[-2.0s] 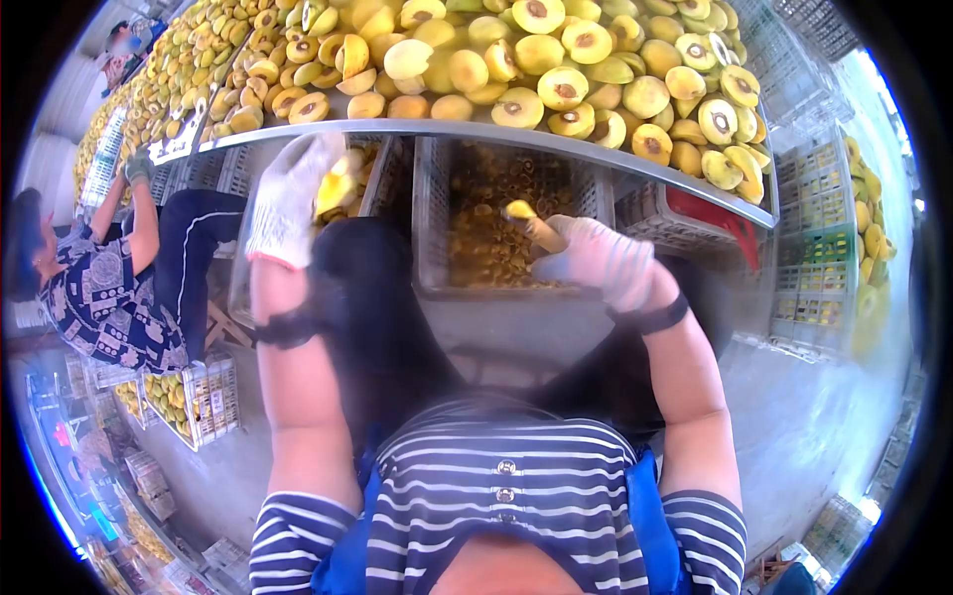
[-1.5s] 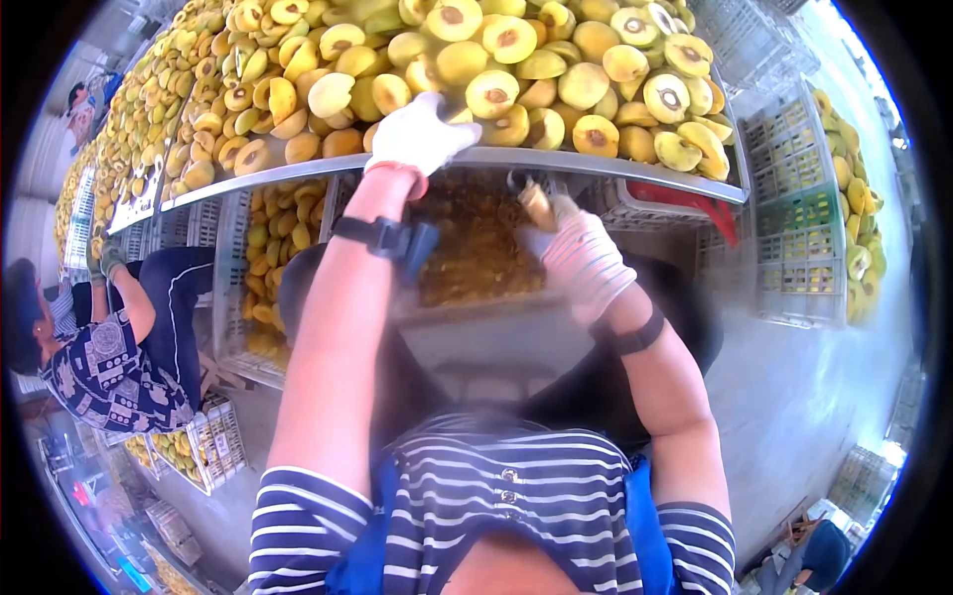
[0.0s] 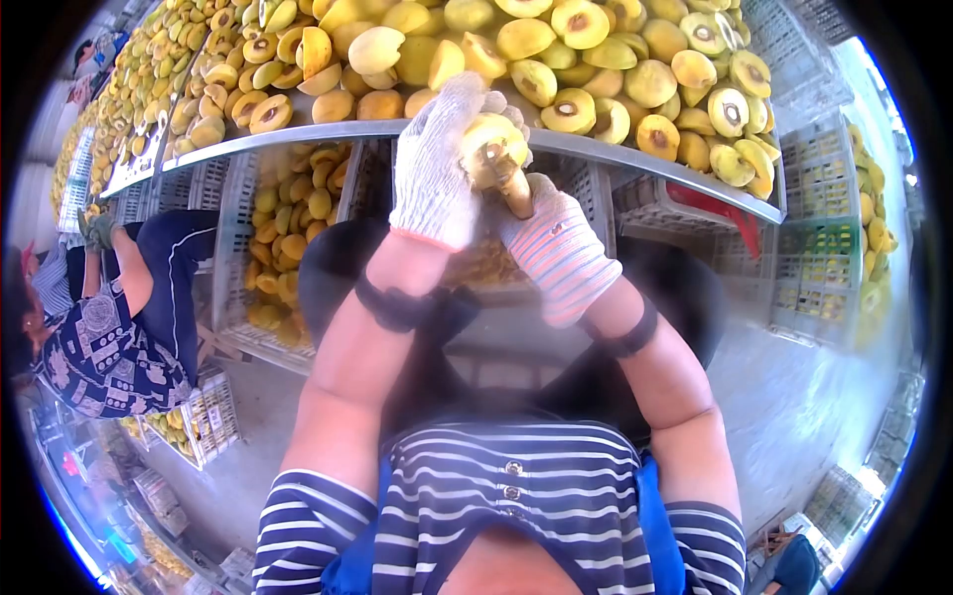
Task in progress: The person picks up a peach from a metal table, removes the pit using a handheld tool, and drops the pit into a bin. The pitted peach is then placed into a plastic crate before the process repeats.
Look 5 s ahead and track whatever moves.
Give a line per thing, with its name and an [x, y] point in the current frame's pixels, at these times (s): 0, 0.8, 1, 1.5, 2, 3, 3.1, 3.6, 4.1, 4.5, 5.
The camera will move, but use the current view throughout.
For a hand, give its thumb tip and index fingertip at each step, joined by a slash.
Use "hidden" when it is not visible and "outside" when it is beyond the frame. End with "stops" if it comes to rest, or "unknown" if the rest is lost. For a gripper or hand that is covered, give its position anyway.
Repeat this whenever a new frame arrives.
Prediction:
wooden-handled pitting tool: [511, 181] [509, 192] [513, 197] [513, 205] [547, 221] [574, 137] [560, 149] [495, 186] [527, 225] [535, 186] [497, 162]
yellow peach half: [493, 146] [517, 156] [529, 167] [532, 177] [405, 165] hidden hidden hidden hidden hidden hidden
yellow peach half: [445, 64] [445, 64] [445, 64] [445, 64] [445, 64] [526, 171] [510, 156] [500, 149] hidden hidden hidden
yellow peach half: [420, 104] [420, 104] [420, 104] [420, 104] [420, 104] [420, 104] [420, 104] [420, 104] [420, 104] [432, 112] [453, 125]
left hand: [464, 80]/[501, 103] [517, 108]/[531, 115] [539, 120]/[542, 120] [549, 137]/[559, 142] [363, 93]/[418, 111] [529, 140]/[536, 115] [492, 97]/[524, 110] [475, 76]/[515, 104] [342, 128]/[305, 119] [451, 99]/[429, 86] [408, 73]/[464, 72]
right hand: [506, 220]/[501, 206] [478, 231]/[472, 239] [479, 234]/[476, 239] [478, 260]/[482, 257] [532, 270]/[538, 259] [538, 168]/[546, 149] [521, 179]/[537, 152] [479, 216]/[470, 220] [534, 253]/[554, 226] [532, 216]/[554, 195] [468, 196]/[481, 147]

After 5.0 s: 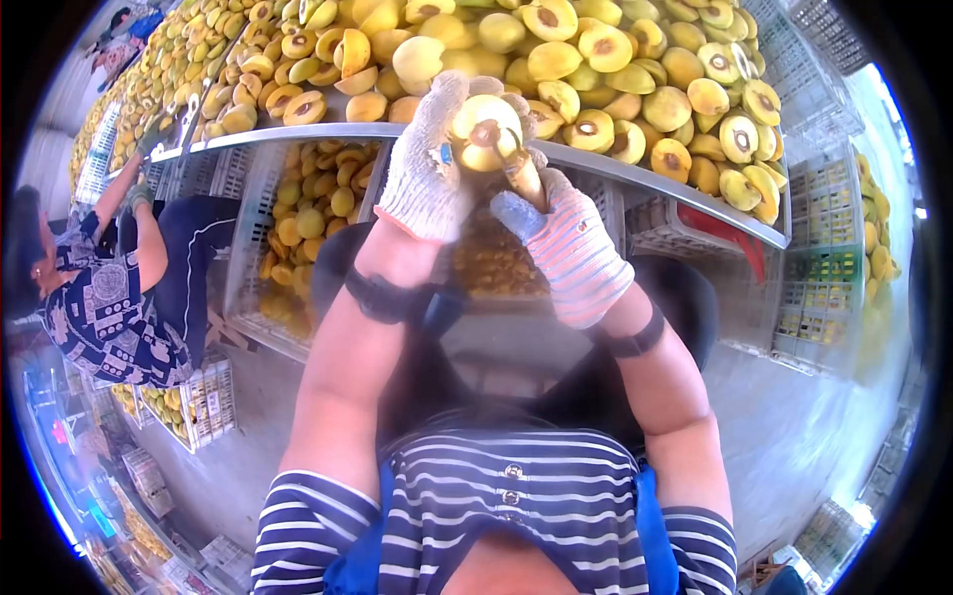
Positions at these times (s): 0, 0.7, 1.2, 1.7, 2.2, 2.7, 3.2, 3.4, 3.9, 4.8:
wooden-handled pitting tool: [521, 171] [498, 187] [554, 230] [540, 147] [529, 152] [517, 176] [515, 188] [510, 188] [494, 202] [551, 223]
yellow peach half: [484, 132] [508, 157] hidden hidden hidden hidden hidden hidden hidden hidden
pale yellow peach half: [418, 58] [418, 58] [418, 58] [439, 67] [503, 112] [511, 137] [517, 145] [514, 143] [511, 169] hidden
yellow peach half: [405, 110] [405, 110] [405, 110] [405, 110] [405, 110] [405, 110] [405, 110] [405, 110] [405, 110] [454, 127]
left hand: [449, 80]/[498, 85] [488, 87]/[531, 109] [349, 102]/[300, 85] [433, 68]/[458, 43] [491, 138]/[513, 72] [498, 90]/[515, 97] [509, 106]/[511, 105] [510, 100]/[515, 102] [521, 112]/[537, 123] [448, 105]/[419, 98]
right hand: [492, 199]/[506, 156] [500, 212]/[493, 239] [579, 246]/[583, 231] [519, 179]/[523, 176] [496, 172]/[493, 179] [483, 204]/[499, 190] [486, 216]/[476, 195] [473, 228]/[464, 217] [468, 237]/[458, 226] [562, 247]/[581, 233]

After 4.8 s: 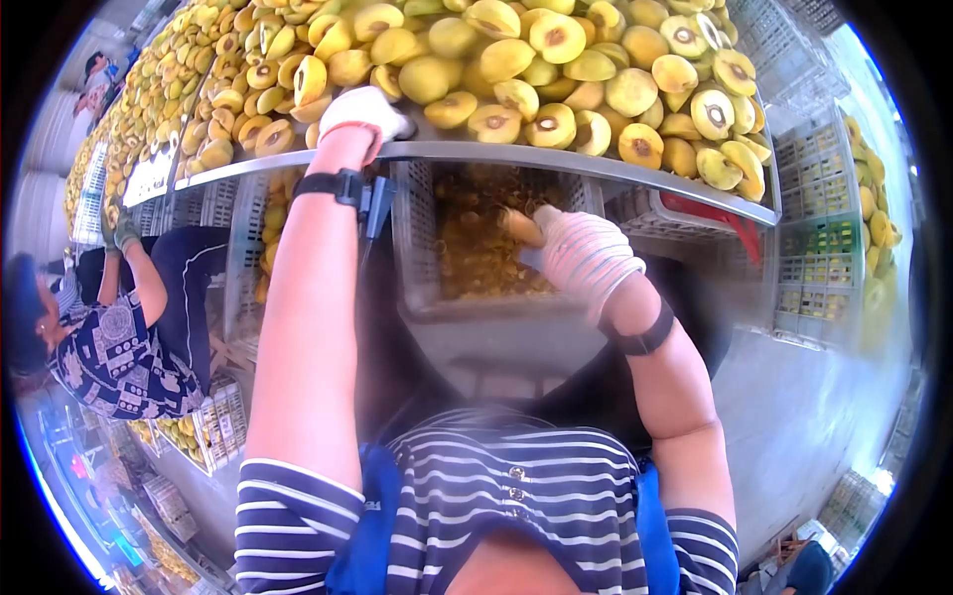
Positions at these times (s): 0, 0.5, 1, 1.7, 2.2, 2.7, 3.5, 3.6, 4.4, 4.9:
wooden-handled pitting tool: [518, 226] [487, 176] [473, 195] [492, 242] [507, 244] [475, 175] [466, 199] [466, 199] [493, 164] [485, 199]
yellow peach half: [408, 147] [440, 159] [461, 153] [359, 183] hidden hidden hidden hidden hidden hidden
yellow peach half: [324, 134] [324, 134] [324, 134] [324, 134] [356, 143] [412, 161] hidden hidden hidden hidden
yellow peach half: [310, 80] [310, 80] [310, 80] [310, 80] [310, 80] [310, 80] [310, 80] [310, 80] [442, 144] [447, 170]
left hand: [406, 120]/[379, 116] [394, 106]/[453, 104] [430, 111]/[462, 111] [318, 132]/[369, 131] [355, 121]/[310, 118] [366, 96]/[428, 97] [330, 118]/[304, 104] [333, 113]/[310, 108] [432, 97]/[453, 98] [434, 97]/[477, 134]
right hand: [531, 250]/[551, 233] [467, 224]/[459, 217] [445, 237]/[434, 224] [499, 296]/[503, 286] [521, 263]/[536, 245] [447, 215]/[472, 197] [455, 230]/[477, 210] [455, 234]/[473, 209] [468, 190]/[493, 167] [478, 223]/[495, 214]

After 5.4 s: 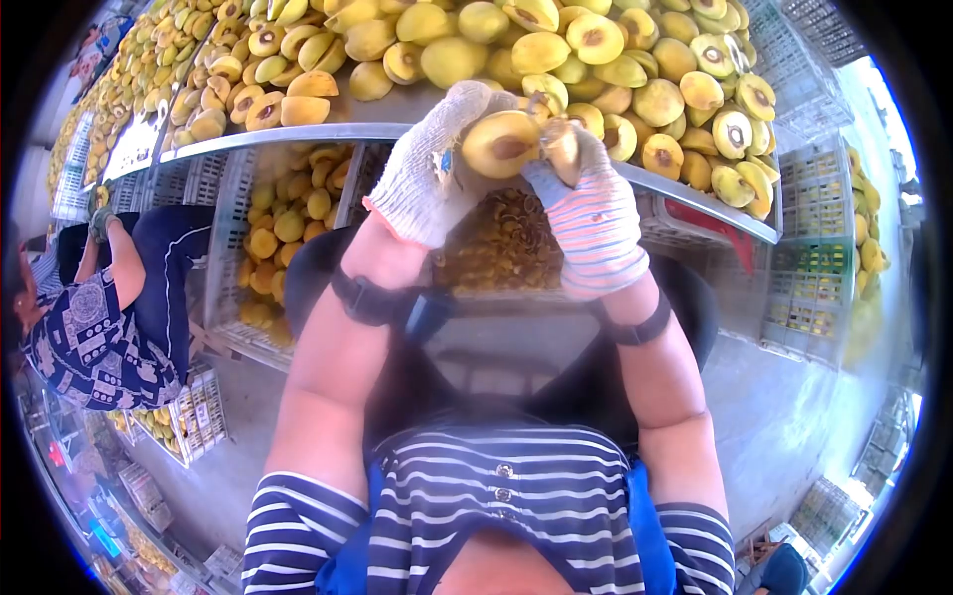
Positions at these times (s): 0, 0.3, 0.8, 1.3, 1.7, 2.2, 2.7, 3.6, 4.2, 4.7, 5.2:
wooden-handled pitting tool: [557, 144] [517, 165] [497, 181] [512, 220] [507, 251] [481, 184] [520, 180] [521, 210] [522, 205] [511, 233] [548, 267]
yellow peach half: [500, 144] [479, 132] [489, 138] [441, 147] hidden hidden hidden hidden hidden hidden hidden
yellow peach half: [265, 112] [265, 112] [265, 112] [265, 112] [265, 112] [257, 89] [486, 150] [512, 171] [528, 164] [502, 184] hidden
left hand: [524, 143]/[520, 110] [454, 93]/[500, 91] [472, 92]/[495, 100] [407, 84]/[466, 98] [231, 145]/[215, 140] [259, 75]/[250, 72] [441, 81]/[486, 98] [519, 145]/[509, 149] [501, 110]/[528, 121] [464, 96]/[527, 143] [226, 146]/[213, 151]
right hand: [520, 181]/[532, 142] [480, 208]/[493, 182] [456, 240]/[458, 209] [510, 280]/[500, 269] [516, 267]/[527, 251] [466, 215]/[489, 201] [491, 221]/[511, 194] [520, 232]/[542, 218] [500, 228]/[505, 243] [509, 280]/[511, 279] [556, 273]/[554, 260]

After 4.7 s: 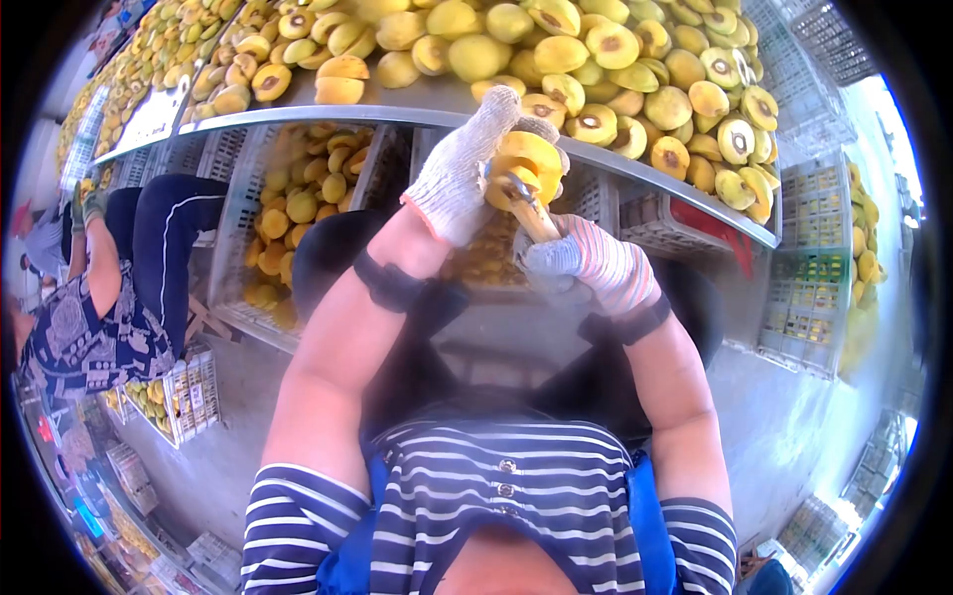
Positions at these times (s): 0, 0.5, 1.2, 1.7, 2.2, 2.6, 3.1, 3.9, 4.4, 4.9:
wooden-handled pitting tool: [530, 213] [556, 261] [519, 135] [571, 143] [530, 176] [517, 183] [515, 215] [553, 194] [558, 195] [519, 164]
yellow peach half: [271, 82] [271, 82] [378, 104] [526, 130] [514, 143] [517, 142] [528, 181] [469, 148] hidden hidden
left hand: [497, 83]/[549, 132] [255, 117]/[239, 123] [373, 122]/[384, 63] [549, 111]/[556, 95] [510, 81]/[546, 107] [518, 99]/[532, 111] [550, 154]/[550, 157] [452, 74]/[491, 107] [428, 73]/[385, 53] [397, 38]/[463, 43]
right hand: [528, 255]/[527, 257] [563, 266]/[561, 255] [484, 171]/[492, 156] [537, 163]/[557, 143] [502, 218]/[505, 186] [483, 210]/[483, 202] [485, 242]/[476, 237] [538, 241]/[541, 235] [537, 236]/[544, 233] [491, 199]/[499, 188]

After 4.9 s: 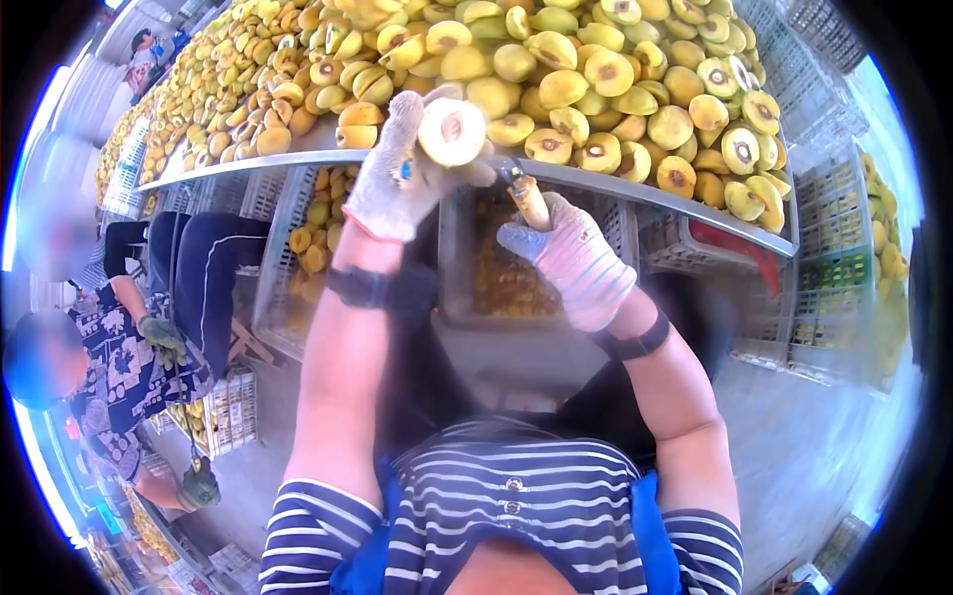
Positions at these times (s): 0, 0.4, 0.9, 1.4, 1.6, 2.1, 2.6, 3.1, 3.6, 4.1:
wooden-handled pitting tool: [526, 196] [530, 195] [526, 211] [530, 222] [525, 243] [590, 207] [517, 223] [516, 223] [514, 217] [561, 180]
pale peach half: [451, 131] [506, 168] [516, 169] [532, 186] [538, 214] [508, 204] hidden hidden hidden hidden
yellow peach half: [359, 115] [359, 115] [359, 115] [359, 115] [359, 115] [359, 115] [366, 112] [317, 120] [333, 102] [535, 150]
left hand: [403, 94]/[462, 92] [478, 109]/[515, 132] [503, 134]/[519, 138] [534, 145]/[541, 155] [552, 173]/[560, 183] [500, 140]/[524, 170] [386, 127]/[357, 98] [323, 119]/[311, 110] [323, 102]/[331, 92] [500, 116]/[526, 113]
right hand: [500, 229]/[511, 219] [512, 219]/[507, 211] [499, 235]/[497, 235] [496, 266]/[490, 253] [494, 275]/[489, 268] [571, 244]/[576, 248] [502, 259]/[510, 254] [493, 257]/[501, 248] [494, 257]/[504, 245] [529, 201]/[539, 183]

